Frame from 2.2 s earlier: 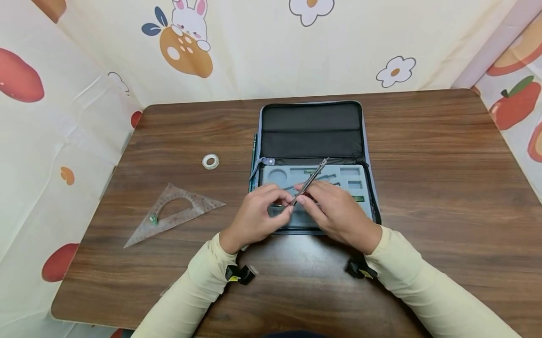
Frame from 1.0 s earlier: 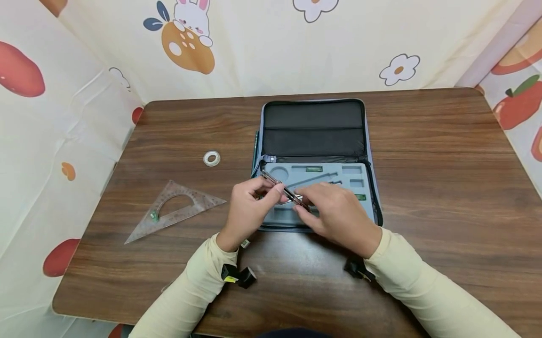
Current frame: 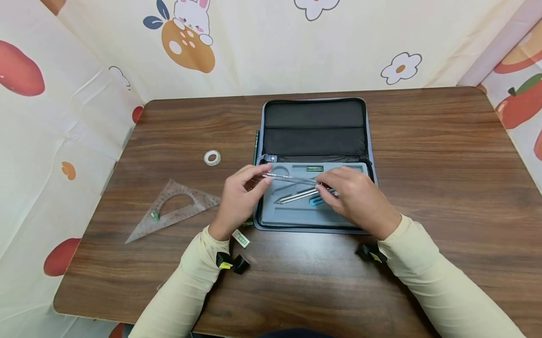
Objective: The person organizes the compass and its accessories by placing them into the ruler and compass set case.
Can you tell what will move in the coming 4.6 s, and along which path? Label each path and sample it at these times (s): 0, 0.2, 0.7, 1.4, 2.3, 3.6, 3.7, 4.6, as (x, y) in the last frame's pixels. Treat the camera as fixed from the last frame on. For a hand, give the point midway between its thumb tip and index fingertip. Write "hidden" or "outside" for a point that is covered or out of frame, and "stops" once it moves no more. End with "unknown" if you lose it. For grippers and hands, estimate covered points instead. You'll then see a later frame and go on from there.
silver metal compass: (296, 180) (296, 182) (305, 177) (309, 182) stops
left hand: (272, 173) (278, 183) (283, 185) (289, 189) (284, 189) (252, 171) (243, 167) (215, 169)
right hand: (317, 186) (319, 183) (336, 172) (342, 171) (356, 158) (352, 163) stops

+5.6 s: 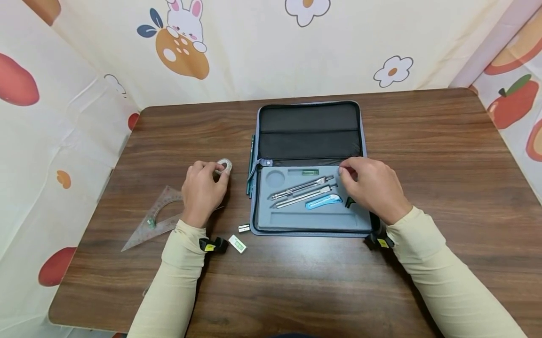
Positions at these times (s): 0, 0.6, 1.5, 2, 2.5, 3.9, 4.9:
white tape roll: (224, 166) (242, 166) (271, 177) (275, 178) stops
green pencil: (252, 159) (252, 159) (252, 159) (252, 159) (252, 159) (243, 168) (260, 156)
left hand: (223, 171) (241, 171) (269, 183) (273, 185) (266, 179) (230, 191) (240, 180)

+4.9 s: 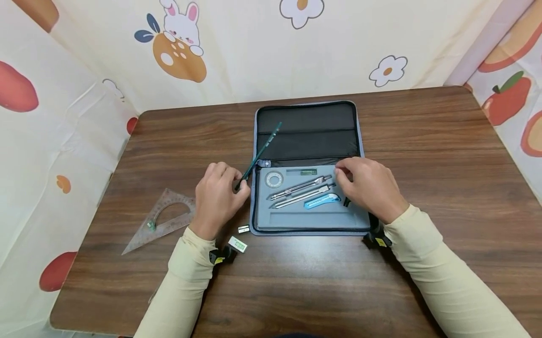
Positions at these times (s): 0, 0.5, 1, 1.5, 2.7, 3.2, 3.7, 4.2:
green pencil: (257, 157) (290, 174) (292, 179) (301, 190) (312, 212) stops
left hand: (239, 181) (258, 189) (261, 190) (266, 192) (273, 215) (274, 216) (273, 215) (266, 208)
right hand: (337, 171) (329, 164) (330, 169) (337, 193) (358, 216) (360, 217) (356, 219) (355, 218)

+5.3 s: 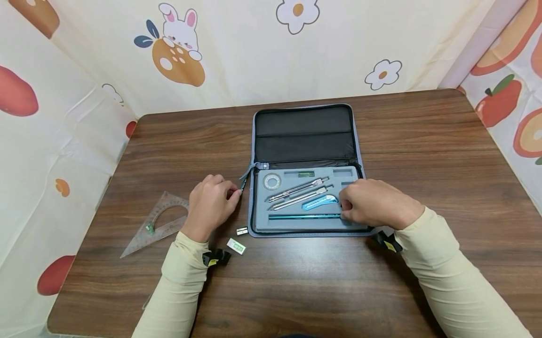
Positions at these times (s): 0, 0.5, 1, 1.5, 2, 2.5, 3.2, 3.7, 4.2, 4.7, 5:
green pencil: (246, 178) (242, 178) (236, 163) (249, 157) (278, 173) (293, 184) (305, 205) (309, 214) (308, 219) stops
left hand: (236, 193) (229, 196) (222, 196) (228, 190) (242, 191) (255, 196) (267, 209) (272, 219) stops

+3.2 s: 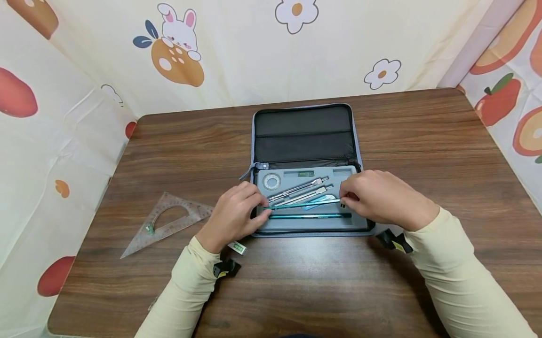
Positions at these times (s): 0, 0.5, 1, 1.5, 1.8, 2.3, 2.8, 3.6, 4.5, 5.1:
green pencil: (305, 205) (310, 214) (308, 219) (309, 220) (310, 220) (309, 221) (316, 232) stops
white eraser with green label: (237, 247) (237, 247) (237, 247) (237, 247) (237, 247) (237, 247) (237, 247) (238, 249) (237, 243) (248, 222)
left hand: (267, 209) (271, 219) (272, 221) (271, 222) (270, 221) (270, 223) (257, 220) (234, 239) (235, 244) (244, 222)
right hand: (349, 203) (351, 215) (351, 219) (349, 221) (348, 221) (345, 222) (344, 221) (343, 219) (343, 219) (340, 214)

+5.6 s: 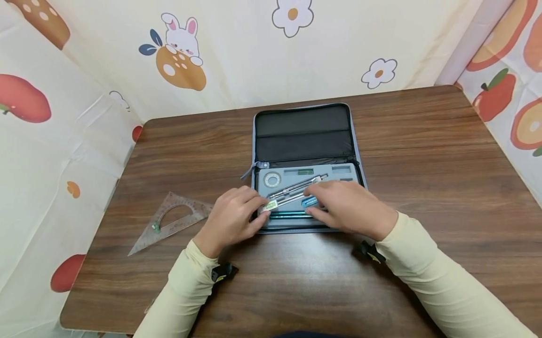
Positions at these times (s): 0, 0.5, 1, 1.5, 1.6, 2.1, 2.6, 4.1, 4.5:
white eraser with green label: (269, 206) (288, 207) (298, 204) (312, 187) (315, 184) (332, 171) (339, 168) stops
left hand: (268, 209) (287, 210) (283, 208) (270, 203) (268, 204) (251, 203) stops
right hand: (307, 205) (297, 213) (303, 207) (317, 189) (320, 186) (337, 173) (346, 169) stops

